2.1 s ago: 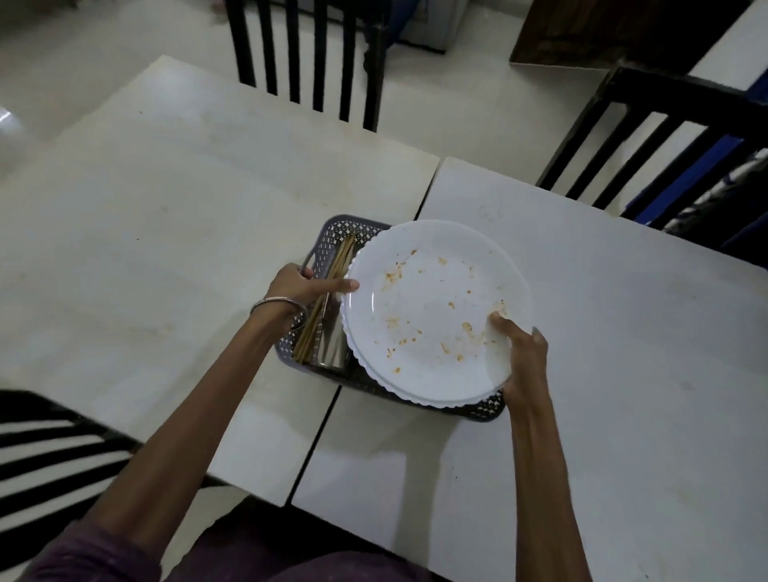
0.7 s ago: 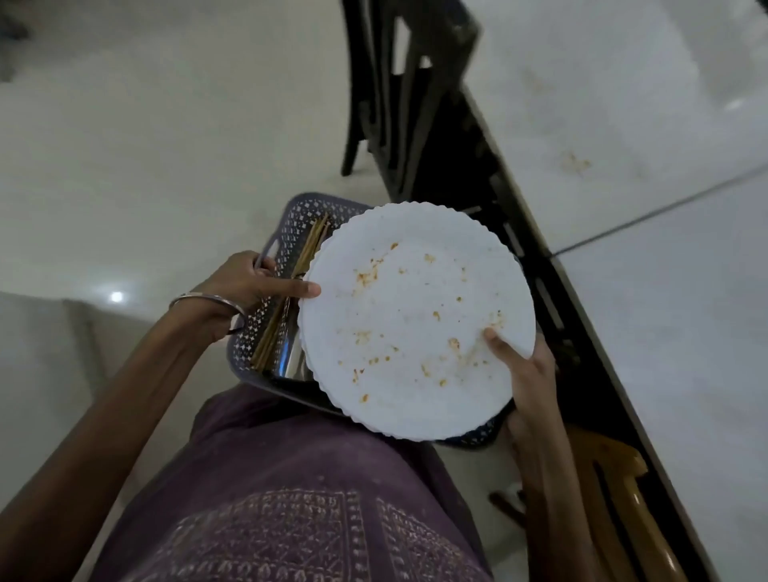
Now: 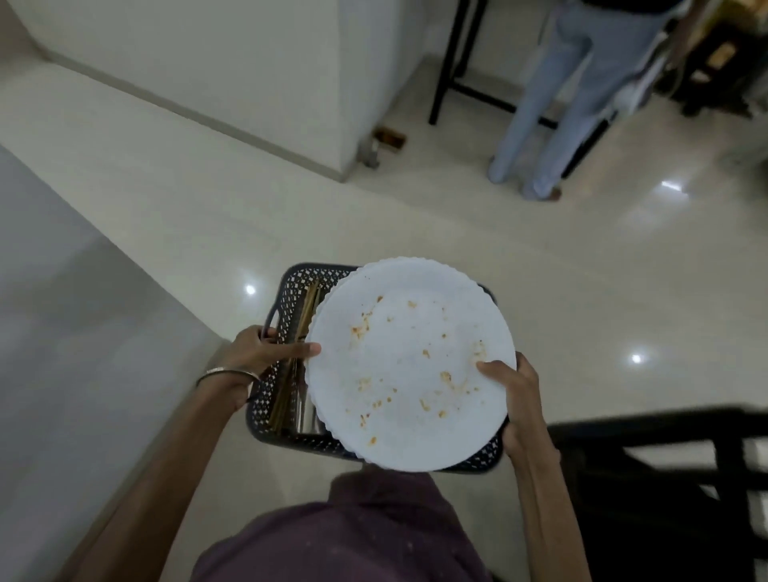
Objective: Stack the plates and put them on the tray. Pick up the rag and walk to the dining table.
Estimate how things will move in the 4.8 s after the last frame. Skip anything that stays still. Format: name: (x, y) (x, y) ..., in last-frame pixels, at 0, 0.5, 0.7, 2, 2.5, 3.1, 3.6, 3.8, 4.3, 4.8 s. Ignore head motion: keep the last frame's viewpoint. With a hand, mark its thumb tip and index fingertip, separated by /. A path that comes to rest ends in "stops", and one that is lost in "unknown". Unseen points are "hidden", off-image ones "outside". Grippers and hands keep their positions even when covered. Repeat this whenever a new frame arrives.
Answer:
grey perforated plastic tray: (374, 367) (290, 173) (232, 137) outside outside outside outside outside outside outside
stack of white plates: (410, 364) (306, 147) (242, 109) outside outside hidden hidden hidden hidden hidden
left hand: (318, 348)/(299, 346) (234, 159)/(214, 162) (178, 122)/(163, 136) outside outside unknown
right hand: (473, 358)/(479, 341) (349, 97)/(345, 116) (268, 49)/(260, 64) outside outside unknown

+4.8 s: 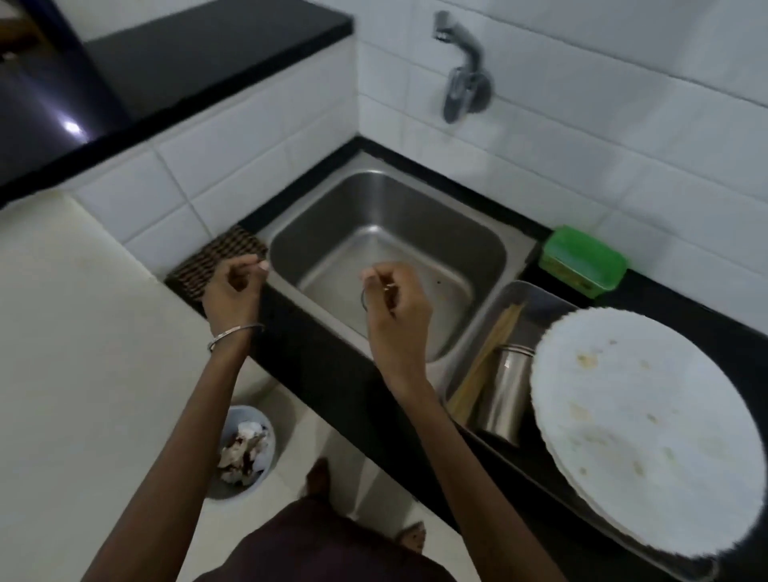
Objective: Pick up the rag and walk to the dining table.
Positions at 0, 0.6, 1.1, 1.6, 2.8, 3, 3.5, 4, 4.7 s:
brown and black checked rag: (210, 264) (234, 263) (137, 425) outside outside outside outside outside outside
left hand: (257, 262)/(249, 260) (220, 271)/(199, 258) (179, 466)/(146, 436) outside unknown
right hand: (357, 272)/(353, 278) (237, 274)/(242, 269) (176, 393)/(130, 406) outside unknown

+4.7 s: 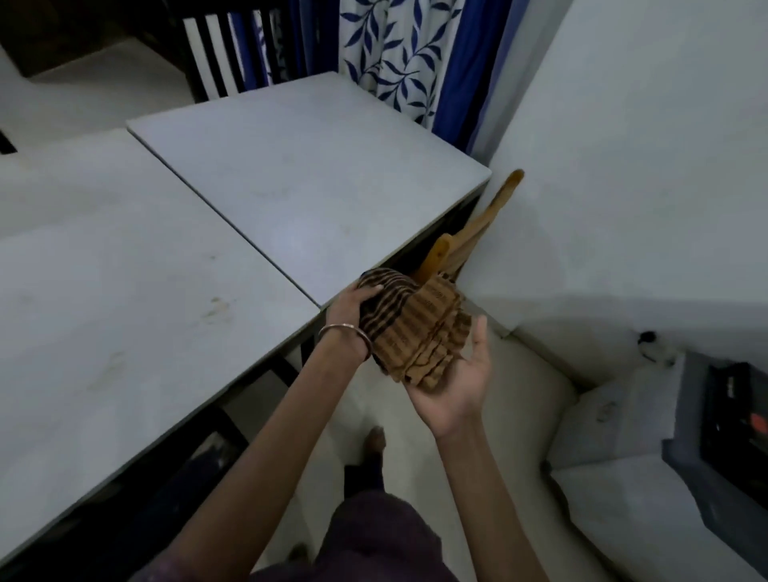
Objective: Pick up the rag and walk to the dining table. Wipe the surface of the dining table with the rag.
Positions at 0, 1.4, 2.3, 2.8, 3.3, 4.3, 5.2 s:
brown and black checked rag: (412, 326) (425, 177) (379, 187) (442, 163) (352, 128) (333, 91) (301, 124)
left hand: (387, 290)/(385, 282) (359, 162)/(360, 159) (336, 154)/(337, 148) (338, 150)/(342, 151) (285, 125)/(286, 117) (277, 126)/(277, 128) (174, 182)/(159, 177)
right hand: (467, 314)/(416, 302) (423, 174)/(424, 176) (363, 201)/(356, 185) (428, 161)/(433, 151) (335, 135)/(330, 124) (317, 89)/(316, 81) (285, 123)/(284, 112)

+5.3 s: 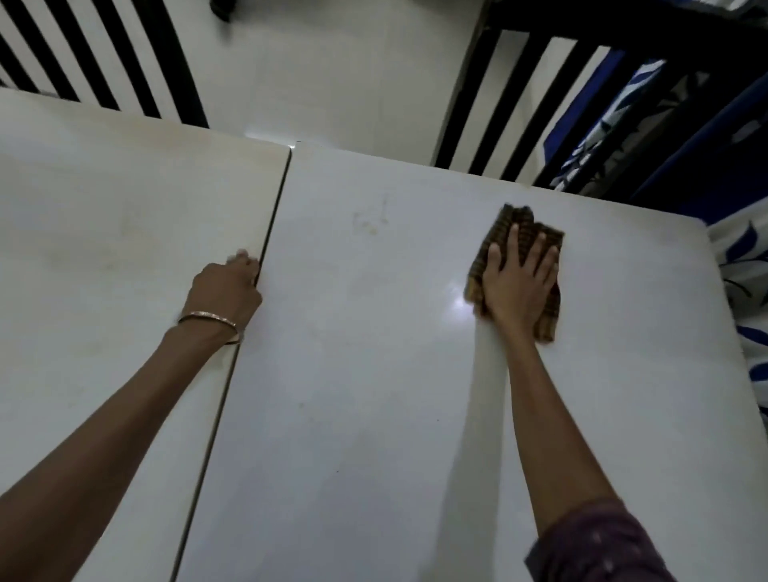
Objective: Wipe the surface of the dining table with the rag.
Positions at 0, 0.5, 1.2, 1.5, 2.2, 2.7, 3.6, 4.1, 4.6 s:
brown and black checked rag: (516, 274) (334, 291) (532, 478) (385, 472) (453, 364) outside outside outside (139, 453)
left hand: (237, 286)/(246, 262) (218, 268)/(239, 247) (232, 375)/(250, 339) (229, 378)/(247, 340) (212, 474)/(234, 426) (134, 570)/(160, 507) outside outside outside
right hand: (490, 245)/(513, 224) (306, 300)/(293, 269) (508, 446)/(524, 409) (361, 462)/(361, 417) (452, 360)/(474, 334) outside outside outside (103, 454)/(106, 404)

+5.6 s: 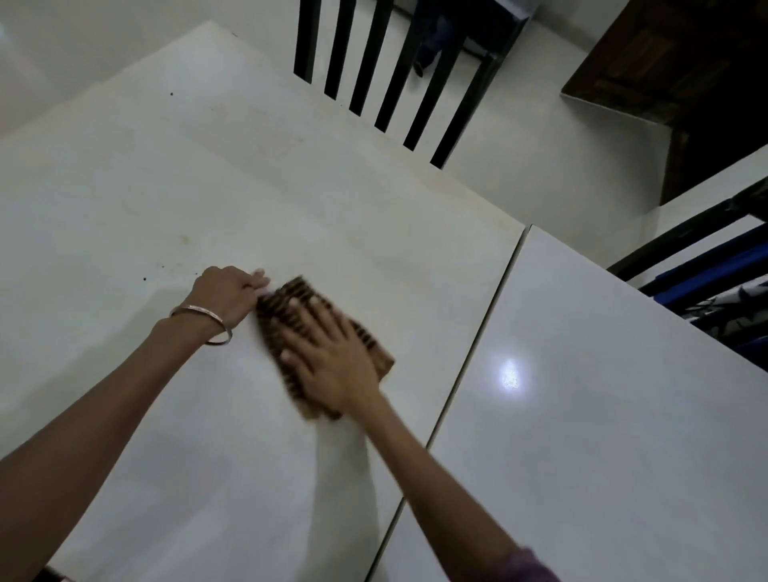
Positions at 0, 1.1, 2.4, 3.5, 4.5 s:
brown and black checked rag: (322, 348) (192, 88) (374, 236) (319, 321) outside
left hand: (243, 285)/(261, 276) outside outside outside (18, 310)/(50, 280)
right hand: (287, 367)/(278, 338) (160, 81)/(168, 64) (352, 214)/(364, 194) (295, 313)/(291, 281) outside

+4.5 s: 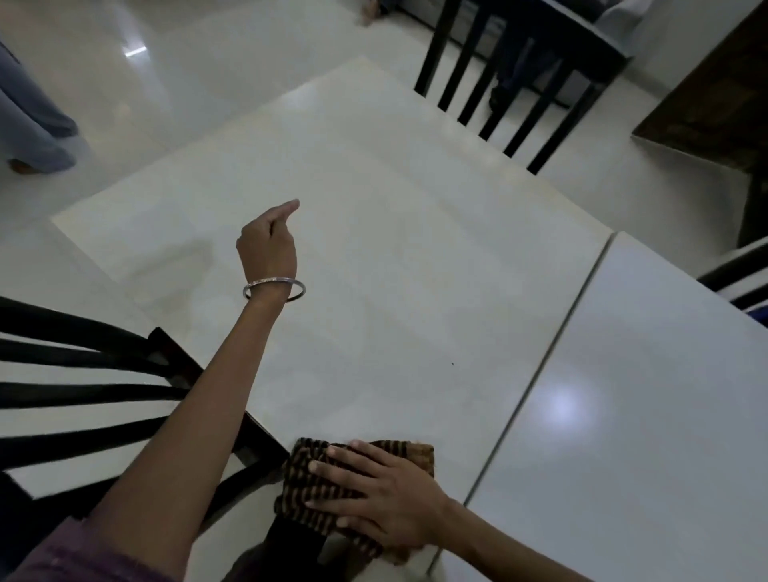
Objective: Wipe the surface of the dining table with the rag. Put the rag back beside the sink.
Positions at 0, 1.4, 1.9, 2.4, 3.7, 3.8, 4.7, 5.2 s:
brown and black checked rag: (354, 492) outside outside outside hidden hidden hidden hidden
left hand: (282, 219)/(297, 205) outside outside outside unknown
right hand: (340, 511)/(310, 490) outside/(318, 552) unknown

